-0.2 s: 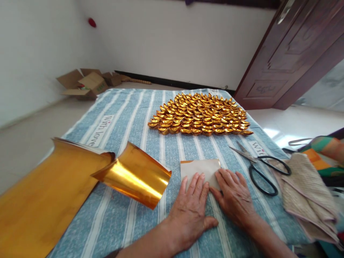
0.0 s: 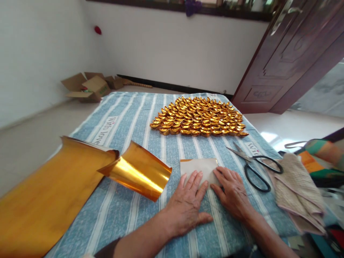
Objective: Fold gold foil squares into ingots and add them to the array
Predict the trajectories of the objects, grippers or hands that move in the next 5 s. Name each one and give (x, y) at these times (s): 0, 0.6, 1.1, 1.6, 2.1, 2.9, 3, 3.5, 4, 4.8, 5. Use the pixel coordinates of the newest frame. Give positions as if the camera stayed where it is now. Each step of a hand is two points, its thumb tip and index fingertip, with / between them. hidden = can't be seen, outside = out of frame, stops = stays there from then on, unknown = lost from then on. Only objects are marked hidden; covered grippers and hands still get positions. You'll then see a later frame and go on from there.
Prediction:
small white-backed gold foil piece: (200, 170) (203, 173) (201, 172) (200, 174) (200, 173) (205, 170) (205, 170) (205, 170) (205, 170) (205, 163) (205, 162)
black-handled scissors: (249, 161) (249, 161) (249, 161) (249, 161) (249, 161) (250, 160) (249, 160) (247, 173) (244, 181) (240, 176) (238, 176)
left hand: (215, 219)/(209, 184) (213, 224)/(208, 186) (209, 224)/(207, 185) (189, 226)/(190, 192) (190, 197)/(190, 193) (206, 183)/(206, 167) (206, 184)/(206, 167) (206, 185)/(206, 167) (207, 186)/(205, 168) (209, 177)/(206, 161) (209, 176)/(206, 161)
right hand: (214, 183)/(213, 173) (227, 181)/(221, 174) (211, 183)/(211, 187) (211, 183)/(211, 188) (210, 182)/(210, 186) (243, 168)/(248, 171) (244, 169)/(248, 170) (257, 190)/(255, 186) (257, 199)/(253, 193) (255, 193)/(248, 186) (256, 193)/(248, 186)

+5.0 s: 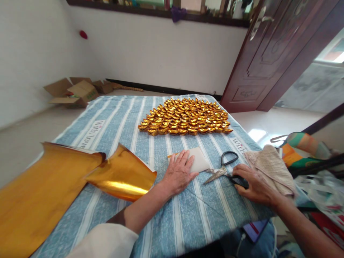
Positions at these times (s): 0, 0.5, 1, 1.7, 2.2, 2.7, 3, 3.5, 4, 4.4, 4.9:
small white-backed gold foil piece: (193, 161) (192, 160) (192, 160) (192, 159) (194, 160) (194, 160) (189, 156) (191, 158) (189, 157) stops
black-handled scissors: (223, 171) (232, 163) (229, 165) (229, 166) (229, 166) (227, 166) (222, 166) (229, 159) (220, 164) (216, 165) (215, 165)
left hand: (196, 173)/(194, 159) (194, 174)/(193, 158) (194, 174)/(193, 158) (194, 173)/(193, 155) (194, 174)/(195, 151) (191, 174)/(193, 151) (189, 169)/(187, 150) (188, 170)/(190, 149) (187, 166)/(188, 152) (186, 167)/(193, 162) (190, 168)/(193, 160)
right hand: (239, 184)/(232, 179) (243, 176)/(241, 172) (241, 177)/(238, 173) (242, 178)/(239, 174) (241, 178)/(238, 174) (240, 179)/(235, 174) (236, 179)/(230, 174) (240, 171)/(237, 167) (233, 175)/(227, 170) (229, 176)/(224, 173) (221, 174)/(222, 173)

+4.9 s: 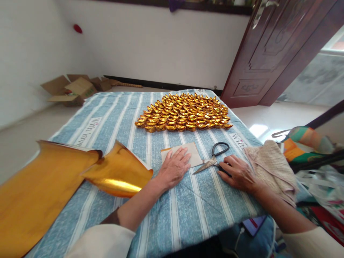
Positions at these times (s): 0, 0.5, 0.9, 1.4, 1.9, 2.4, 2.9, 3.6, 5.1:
black-handled scissors: (213, 161) (214, 162) (215, 163) (217, 166) (212, 166) (213, 168) (212, 167) (209, 168) (200, 173)
right hand: (220, 171)/(221, 169) (220, 171)/(222, 171) (221, 172)/(223, 174) (224, 176)/(226, 177) (219, 175)/(223, 178) (220, 177)/(222, 179) (220, 176)/(221, 177) (216, 177)/(220, 180) (208, 183)/(211, 184)

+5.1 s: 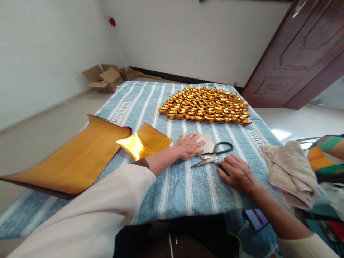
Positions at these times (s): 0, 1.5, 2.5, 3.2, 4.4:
black-handled scissors: (213, 158) (204, 159) (250, 148) (244, 149) (244, 149)
left hand: (204, 150)/(205, 142) (204, 150)/(206, 143) (203, 156)/(201, 139) (197, 143)/(199, 147) (190, 135)/(190, 136)
right hand: (219, 168)/(222, 170) (209, 169)/(213, 172) (245, 153)/(250, 158) (214, 140)/(215, 138) (206, 132)/(207, 122)

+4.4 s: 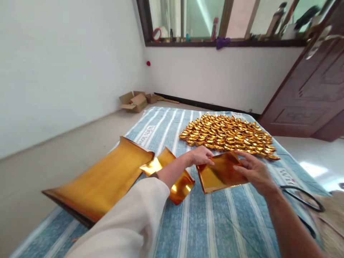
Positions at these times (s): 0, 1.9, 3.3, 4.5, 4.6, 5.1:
small white-backed gold foil piece: (222, 172) (158, 136) stops
larger white-backed gold foil sheet: (168, 171) (195, 188) (205, 177) (203, 176) stops
left hand: (214, 166)/(214, 166) (169, 187)/(186, 186) (218, 211)/(213, 189) (211, 212)/(211, 187) stops
right hand: (234, 166)/(232, 153) (219, 192)/(210, 194) (220, 179)/(221, 171) (218, 177)/(219, 177) stops

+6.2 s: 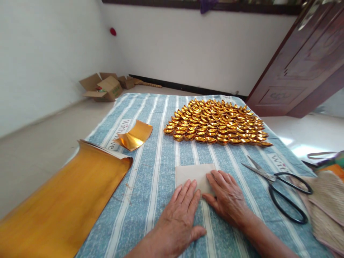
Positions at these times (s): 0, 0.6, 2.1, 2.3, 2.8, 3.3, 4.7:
black-handled scissors: (272, 178) (272, 178) (270, 176) (271, 177) (257, 190) (253, 192) (249, 179)
left hand: (202, 228)/(202, 193) (196, 233)/(200, 198) (204, 195)/(209, 190) (209, 193)/(214, 188) (206, 189)/(213, 181) (207, 190)/(213, 183) (210, 186)/(213, 175)
right hand: (205, 192)/(207, 176) (205, 194)/(207, 177) (264, 184)/(266, 182) (268, 185)/(270, 188) (269, 204)/(269, 207) (268, 205)/(268, 209) (261, 190)/(262, 192)

